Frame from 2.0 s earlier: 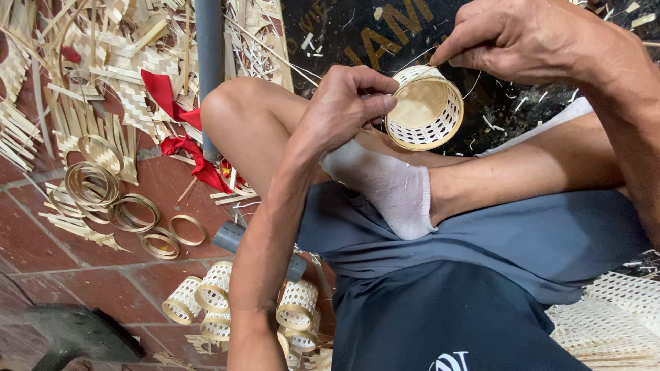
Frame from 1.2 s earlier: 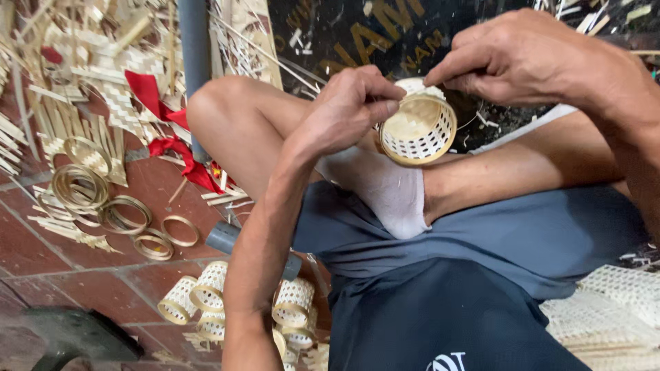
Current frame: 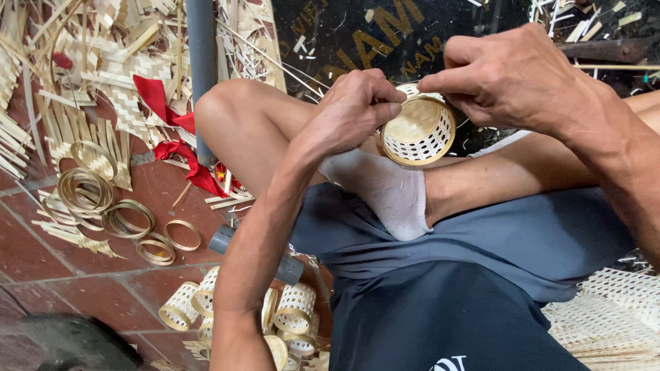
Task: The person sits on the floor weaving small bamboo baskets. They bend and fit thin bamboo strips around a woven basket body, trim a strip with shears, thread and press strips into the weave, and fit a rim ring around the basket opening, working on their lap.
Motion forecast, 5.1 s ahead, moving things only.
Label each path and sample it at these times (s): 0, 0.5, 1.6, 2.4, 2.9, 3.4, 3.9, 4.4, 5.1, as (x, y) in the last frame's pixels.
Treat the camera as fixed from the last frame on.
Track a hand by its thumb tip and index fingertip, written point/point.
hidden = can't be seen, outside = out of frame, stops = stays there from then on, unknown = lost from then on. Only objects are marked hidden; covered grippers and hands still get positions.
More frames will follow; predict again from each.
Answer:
small woven bamboo basket: (418, 126) (417, 128) (412, 131) (406, 142) (400, 132) (382, 121) (382, 117) (373, 118) (358, 110)
left hand: (396, 110)/(402, 99) (395, 112)/(398, 101) (395, 113)/(386, 119) (392, 121)/(395, 122) (386, 149)/(380, 135) (384, 156)/(368, 145) (366, 127)/(354, 123) (365, 130)/(351, 118) (340, 121)/(330, 116)
right hand: (452, 100)/(425, 84) (434, 102)/(427, 93) (434, 104)/(431, 102) (430, 126)/(425, 119) (418, 136)/(418, 124) (398, 147)/(396, 136) (412, 107)/(412, 101) (387, 129)/(382, 116) (372, 109)/(366, 93)

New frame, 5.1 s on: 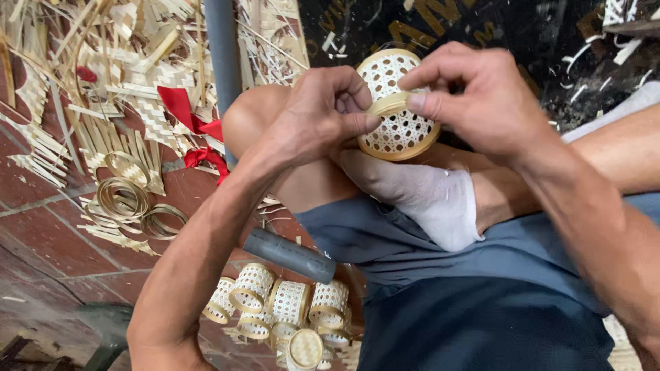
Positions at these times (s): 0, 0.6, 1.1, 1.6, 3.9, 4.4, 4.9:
small woven bamboo basket: (396, 105) (386, 100) (421, 99) (413, 114) (425, 109) (437, 102) (441, 103)
left hand: (375, 119)/(363, 113) (380, 101)/(365, 88) (394, 93)/(381, 94) (405, 112)/(392, 91) (405, 80)/(398, 80) (405, 99)/(410, 66) (412, 91)/(421, 70)
right hand: (414, 104)/(406, 86) (392, 85)/(400, 75) (426, 62)/(414, 58) (422, 112)/(428, 89) (401, 68)/(399, 61) unknown

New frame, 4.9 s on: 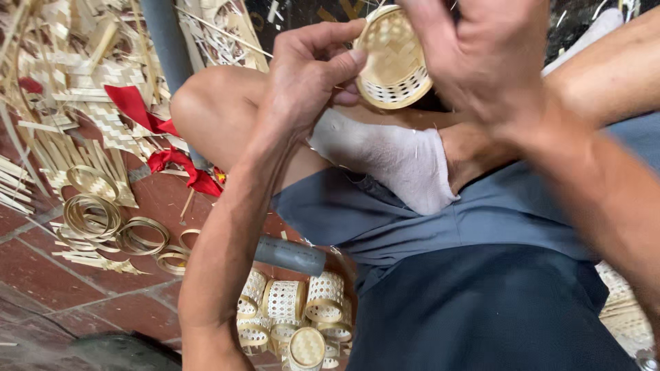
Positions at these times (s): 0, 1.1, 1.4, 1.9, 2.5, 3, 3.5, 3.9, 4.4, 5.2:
small woven bamboo basket: (395, 58) (416, 52) (416, 64) (411, 82) (414, 87) (420, 90) (417, 90) (417, 95) (407, 89) (408, 92)
long thin bamboo strip: hidden outside (455, 1) (536, 55) (636, 120) (642, 110) (647, 100) (635, 102) outside (492, 42)
left hand: (364, 48)/(371, 27) (381, 42)/(387, 28) (380, 62)/(383, 46) (381, 67)/(382, 62) (398, 82)/(398, 78) (403, 76)/(398, 75) (402, 77)/(407, 70) (410, 77)/(402, 69) (382, 75)/(388, 59) (400, 65)/(389, 62)
right hand: outside/(401, 1) (424, 16)/(409, 1) (411, 24)/(421, 7) (400, 47)/(400, 43) (416, 69)/(415, 59) (416, 66)/(414, 59) (431, 64)/(428, 54) (430, 73)/(427, 64) (430, 50)/(434, 48) (422, 69)/(426, 55)

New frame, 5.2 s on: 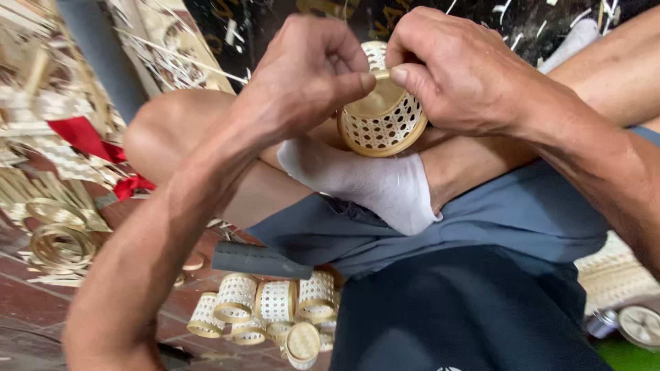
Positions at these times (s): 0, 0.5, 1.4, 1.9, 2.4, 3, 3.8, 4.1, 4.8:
small woven bamboo basket: (381, 103) (363, 93) (373, 93) (378, 92) (393, 175) (345, 172) (323, 133) (332, 96) (354, 56)
long thin bamboo strip: (465, 44) (388, 40) (394, 36) (399, 5) (364, 8) (401, 38) (266, 29) outside (326, 2)
left hand: (371, 75)/(359, 70) (337, 69)/(336, 69) (342, 84)/(356, 58) (345, 87)/(349, 64) (320, 163)/(330, 142) (330, 215)/(325, 191) (251, 115)/(264, 111) (263, 97)/(273, 74) (321, 18)/(328, 6)
right hand: (394, 77)/(398, 62) (400, 56)/(400, 46) (402, 71)/(403, 59) (410, 89)/(413, 64) (453, 130)/(442, 107) (402, 155)/(404, 128) (351, 79)/(336, 73) (378, 44)/(369, 27) (335, 9)/outside

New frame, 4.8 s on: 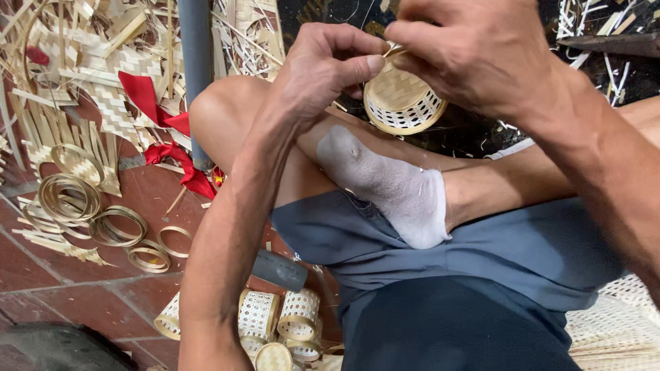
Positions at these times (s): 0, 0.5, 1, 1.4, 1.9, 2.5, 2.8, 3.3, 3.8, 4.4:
small woven bamboo basket: (404, 95) (408, 94) (406, 118) (410, 115) (409, 124) (405, 133) (406, 127) (408, 124) (409, 55) (474, 41)
long thin bamboo strip: (393, 49) (404, 50) (404, 74) (440, 74) hidden hidden hidden hidden hidden hidden
dark metal shears: (621, 45) (621, 45) (490, 48) (431, 49) (652, 42) stops
left hand: (382, 62)/(389, 54) (387, 63)/(393, 56) (388, 91)/(389, 86) (390, 93)/(391, 88) (386, 101)/(382, 100) (387, 107)/(377, 107) (384, 109)/(394, 93) (390, 114)/(404, 92) (364, 40)/(366, 23) (417, 45)/(412, 39)
right hand: (402, 55)/(405, 36) (437, 55)/(447, 50) (449, 65)/(452, 55) (459, 74)/(465, 58) (404, 88)/(402, 79) (406, 101)/(404, 94) (425, 103)/(419, 97) (414, 90)/(415, 87) (509, 50)/(501, 59) outside

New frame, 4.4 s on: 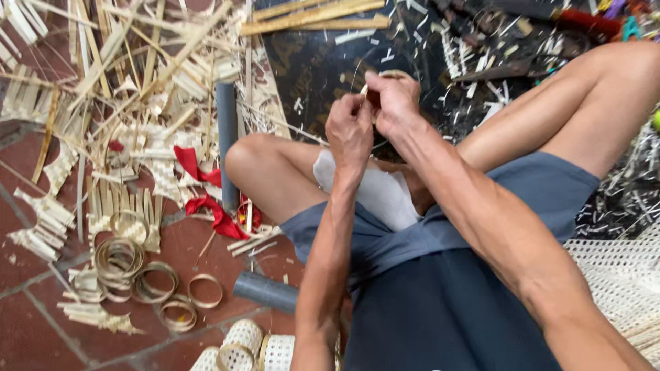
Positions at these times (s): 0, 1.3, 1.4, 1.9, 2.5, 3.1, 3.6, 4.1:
small woven bamboo basket: (396, 91) (384, 110) (383, 112) (384, 105) (382, 108) (386, 116) stops
left hand: (366, 101)/(363, 99) (360, 111)/(360, 86) (360, 116)/(361, 87) (361, 103)/(363, 72) (379, 93)/(361, 94) (385, 93)/(369, 97) (359, 111)/(357, 101) (361, 112)/(360, 107)
right hand: (355, 53)/(367, 61) (379, 88)/(394, 86) (384, 88)/(393, 87) (363, 74)/(381, 74) (397, 95)/(400, 86) (403, 116)/(405, 111) (410, 105)/(405, 109) (412, 105)/(406, 108)

